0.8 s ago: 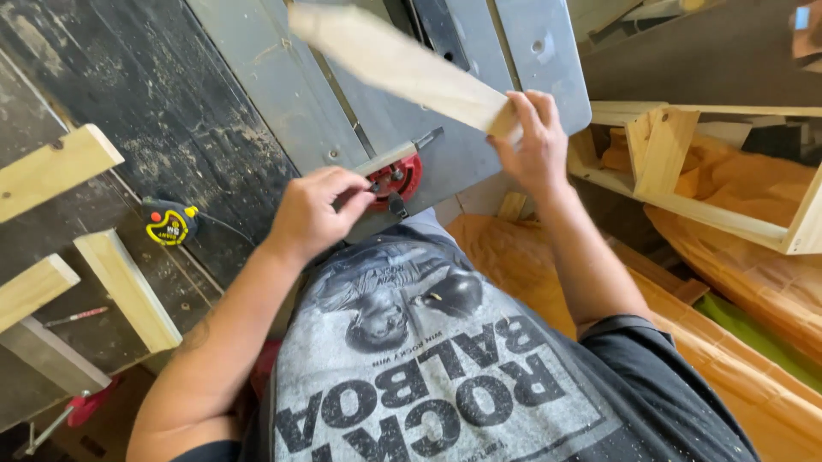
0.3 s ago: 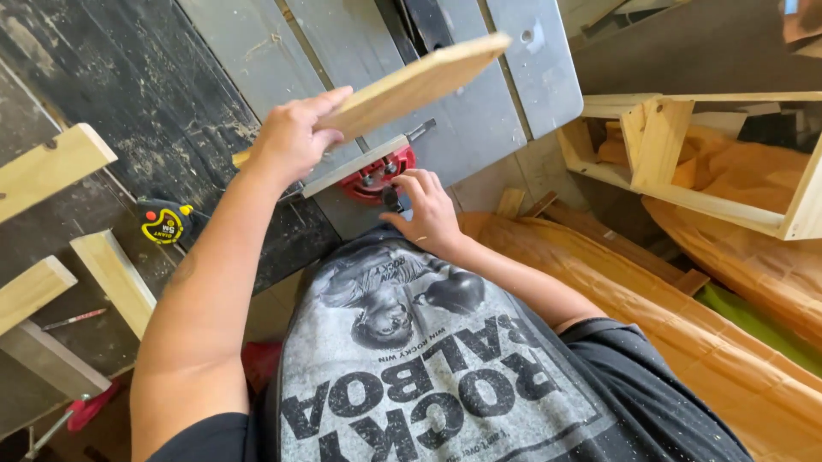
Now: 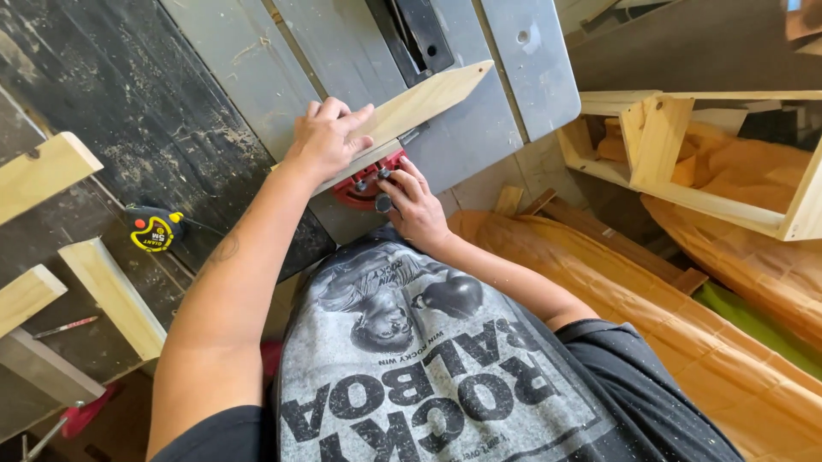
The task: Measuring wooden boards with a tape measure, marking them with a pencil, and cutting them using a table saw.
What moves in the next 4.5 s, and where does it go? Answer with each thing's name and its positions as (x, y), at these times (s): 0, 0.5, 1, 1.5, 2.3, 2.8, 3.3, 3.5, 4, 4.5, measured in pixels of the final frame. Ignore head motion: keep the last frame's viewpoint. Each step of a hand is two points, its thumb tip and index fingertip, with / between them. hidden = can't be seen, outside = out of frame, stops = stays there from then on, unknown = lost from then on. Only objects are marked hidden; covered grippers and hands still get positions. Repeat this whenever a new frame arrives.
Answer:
light pine board: (385, 121) (388, 103) (386, 86) (379, 77) (372, 65) (366, 57) (363, 54) (361, 51) (356, 46) (350, 34)
red miter gauge: (367, 180) (368, 164) (365, 145) (358, 136) (348, 134) (343, 125) (339, 119) (337, 117) (335, 113) (330, 103)
left hand: (368, 142)/(369, 110) (363, 163)/(362, 106) (364, 141)/(358, 91) (358, 129)/(351, 83) (356, 111)/(347, 70) (353, 104)/(343, 63) (350, 97)/(340, 56) (348, 94)/(339, 53) (348, 90)/(336, 47) (339, 76)/(332, 32)
right hand: (382, 203)/(380, 181) (377, 193)/(370, 170) (365, 181)/(363, 155) (356, 175)/(355, 147) (348, 170)/(351, 136) (344, 162)/(345, 128) (341, 158)/(342, 123) (340, 154)/(341, 120) (337, 151)/(338, 116) (338, 140)/(337, 109)

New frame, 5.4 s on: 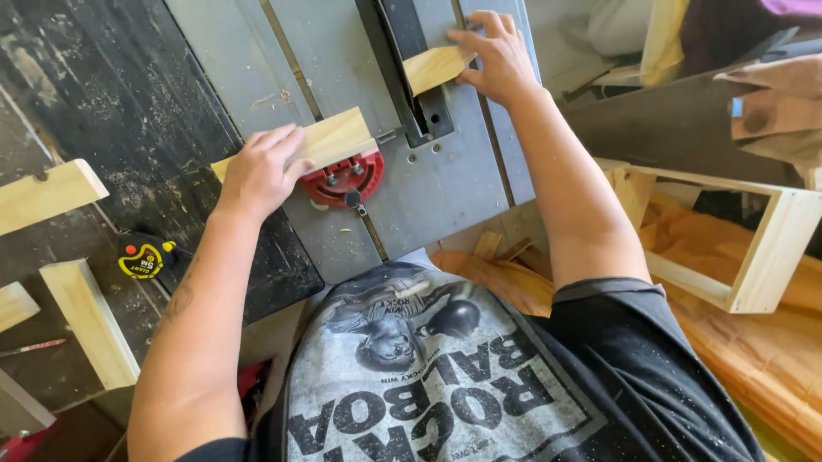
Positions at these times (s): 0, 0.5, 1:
left hand: (309, 163)/(301, 130) (267, 171)/(249, 142) (250, 197)/(243, 154)

